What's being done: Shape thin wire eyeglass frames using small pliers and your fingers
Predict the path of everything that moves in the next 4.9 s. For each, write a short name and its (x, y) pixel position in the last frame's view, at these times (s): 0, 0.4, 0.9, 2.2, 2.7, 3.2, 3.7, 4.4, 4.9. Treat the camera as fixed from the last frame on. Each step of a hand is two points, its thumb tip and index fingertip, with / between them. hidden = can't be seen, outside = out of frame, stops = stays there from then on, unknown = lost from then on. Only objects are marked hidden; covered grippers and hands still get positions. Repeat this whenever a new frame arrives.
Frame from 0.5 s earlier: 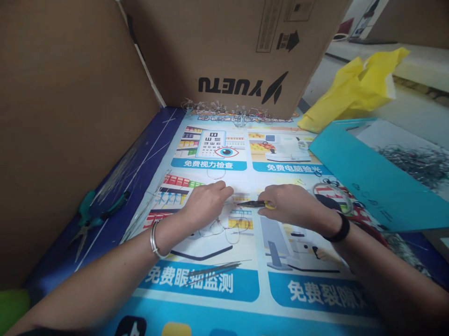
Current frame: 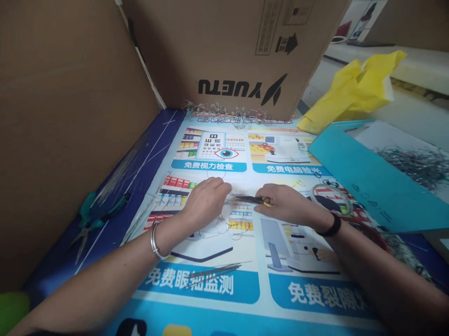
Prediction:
right hand: (258, 206)/(260, 205) (255, 209)/(255, 207) (260, 213)/(260, 210) (251, 210)/(250, 208) (249, 208)/(251, 210) (251, 206)/(256, 210) (250, 210)/(251, 210) (248, 212)/(250, 212) (253, 210)/(255, 209)

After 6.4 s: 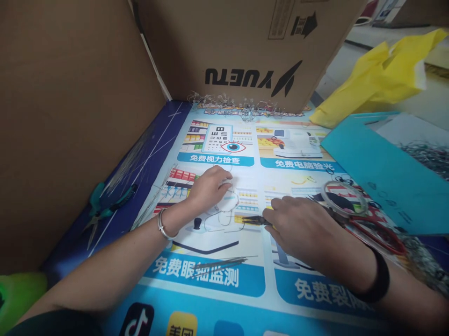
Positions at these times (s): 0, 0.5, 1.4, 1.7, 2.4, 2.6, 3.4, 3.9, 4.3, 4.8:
yellow-handled needle-nose pliers: (266, 220) (262, 221) (268, 217) (270, 213) (287, 223) (284, 224) (283, 219) (281, 209) (263, 189) (265, 191)
thin wire eyeglass frame: (227, 202) (227, 202) (232, 204) (233, 204) (237, 206) (237, 206) (237, 206) (236, 202) (237, 196) (237, 198)
left hand: (228, 184)/(232, 179) (228, 184)/(232, 182) (245, 217)/(240, 219) (241, 218)/(241, 218) (246, 220)/(243, 218) (247, 221)/(244, 221) (249, 222)/(244, 220) (245, 207)/(245, 213) (238, 191)/(241, 197) (247, 193)/(247, 198)
right hand: (271, 223)/(273, 225) (279, 223)/(276, 229) (283, 215)/(284, 222) (282, 211)/(284, 220) (286, 227)/(295, 226) (282, 227)/(292, 228) (284, 225)/(288, 224) (279, 212)/(283, 211) (254, 197)/(251, 200) (254, 198)/(254, 201)

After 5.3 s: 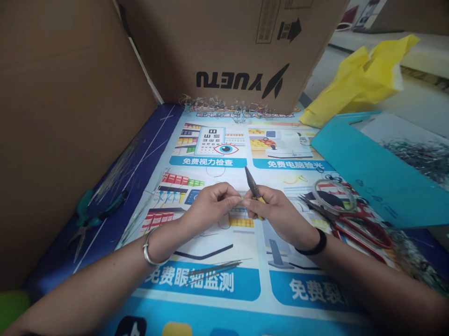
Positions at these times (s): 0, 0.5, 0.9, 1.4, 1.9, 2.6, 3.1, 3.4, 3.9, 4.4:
yellow-handled needle-nose pliers: (257, 193) (258, 193) (259, 193) (255, 192) (253, 195) (252, 195) (252, 196) (254, 199) (258, 199) (248, 199)
thin wire eyeglass frame: (229, 203) (230, 203) (224, 204) (220, 203) stops
left hand: (242, 199)/(237, 203) (243, 201)/(238, 205) (230, 183)/(229, 191) (221, 174)/(218, 182) (224, 176)/(221, 186) (225, 177)/(221, 188) (226, 177)/(222, 186) (225, 177)/(223, 186) (226, 179)/(223, 185) (226, 182)/(221, 189)
right hand: (244, 201)/(248, 205) (244, 200)/(249, 204) (248, 196)/(252, 198) (256, 190)/(258, 191) (258, 192)/(255, 191) (258, 192)/(253, 192) (258, 192)/(258, 198) (253, 199)/(258, 202) (253, 203)/(257, 203) (254, 196)/(252, 193)

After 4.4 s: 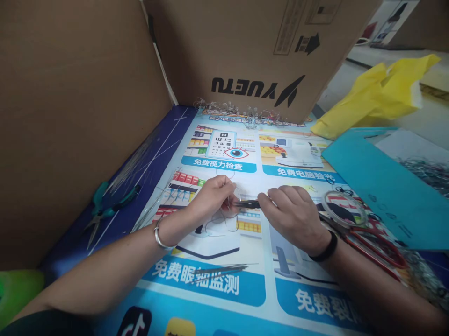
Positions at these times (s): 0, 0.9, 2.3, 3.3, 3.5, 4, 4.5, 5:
yellow-handled needle-nose pliers: (258, 203) (255, 207) (254, 208) (255, 208) (255, 208) (261, 214) (259, 206) (266, 200)
left hand: (238, 185)/(232, 192) (237, 190)/(235, 197) (239, 189)/(237, 197) (239, 189)/(236, 197) (240, 187)/(236, 195) (243, 199)/(241, 203) (237, 186)/(235, 192) (237, 184)/(236, 191)
right hand: (264, 201)/(262, 199) (264, 203)/(258, 200) (264, 204)/(258, 201) (262, 205)/(259, 202) (262, 205)/(260, 203) (263, 214)/(265, 217) (257, 207)/(259, 207) (257, 203)/(261, 206)

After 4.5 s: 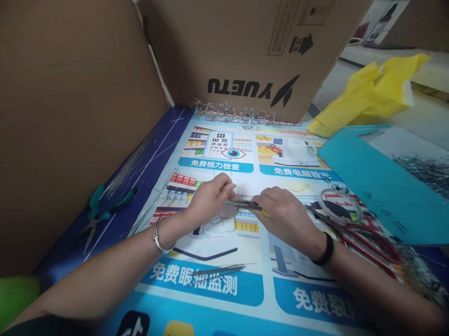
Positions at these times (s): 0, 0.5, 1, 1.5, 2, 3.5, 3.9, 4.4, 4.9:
yellow-handled needle-nose pliers: (257, 206) (263, 200) (264, 199) (260, 198) (258, 198) (261, 198) stops
left hand: (233, 186)/(232, 192) (234, 184)/(233, 191) (227, 182)/(229, 184) (225, 186)/(224, 191) (226, 186)/(224, 192) (227, 188)/(226, 191) (233, 188)/(235, 191) stops
right hand: (254, 207)/(256, 206) (254, 203)/(259, 206) (257, 202)/(260, 204) (255, 200)/(259, 200) (255, 200)/(260, 200) (256, 199)/(260, 199) (257, 199)/(261, 199) (258, 199)/(262, 199) (261, 198)/(262, 195)

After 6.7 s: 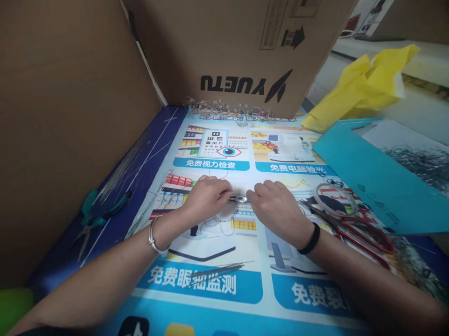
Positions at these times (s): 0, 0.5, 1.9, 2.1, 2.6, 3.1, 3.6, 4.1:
yellow-handled needle-nose pliers: (246, 199) (246, 198) (245, 198) (245, 198) (245, 198) (247, 199) (257, 188) (250, 191)
right hand: (255, 198)/(254, 202) (253, 198)/(255, 202) (255, 199)/(254, 202) (255, 199)/(254, 202) (255, 200)/(254, 202) (257, 198)/(256, 201) (252, 194)/(257, 189) (247, 199)/(250, 190)

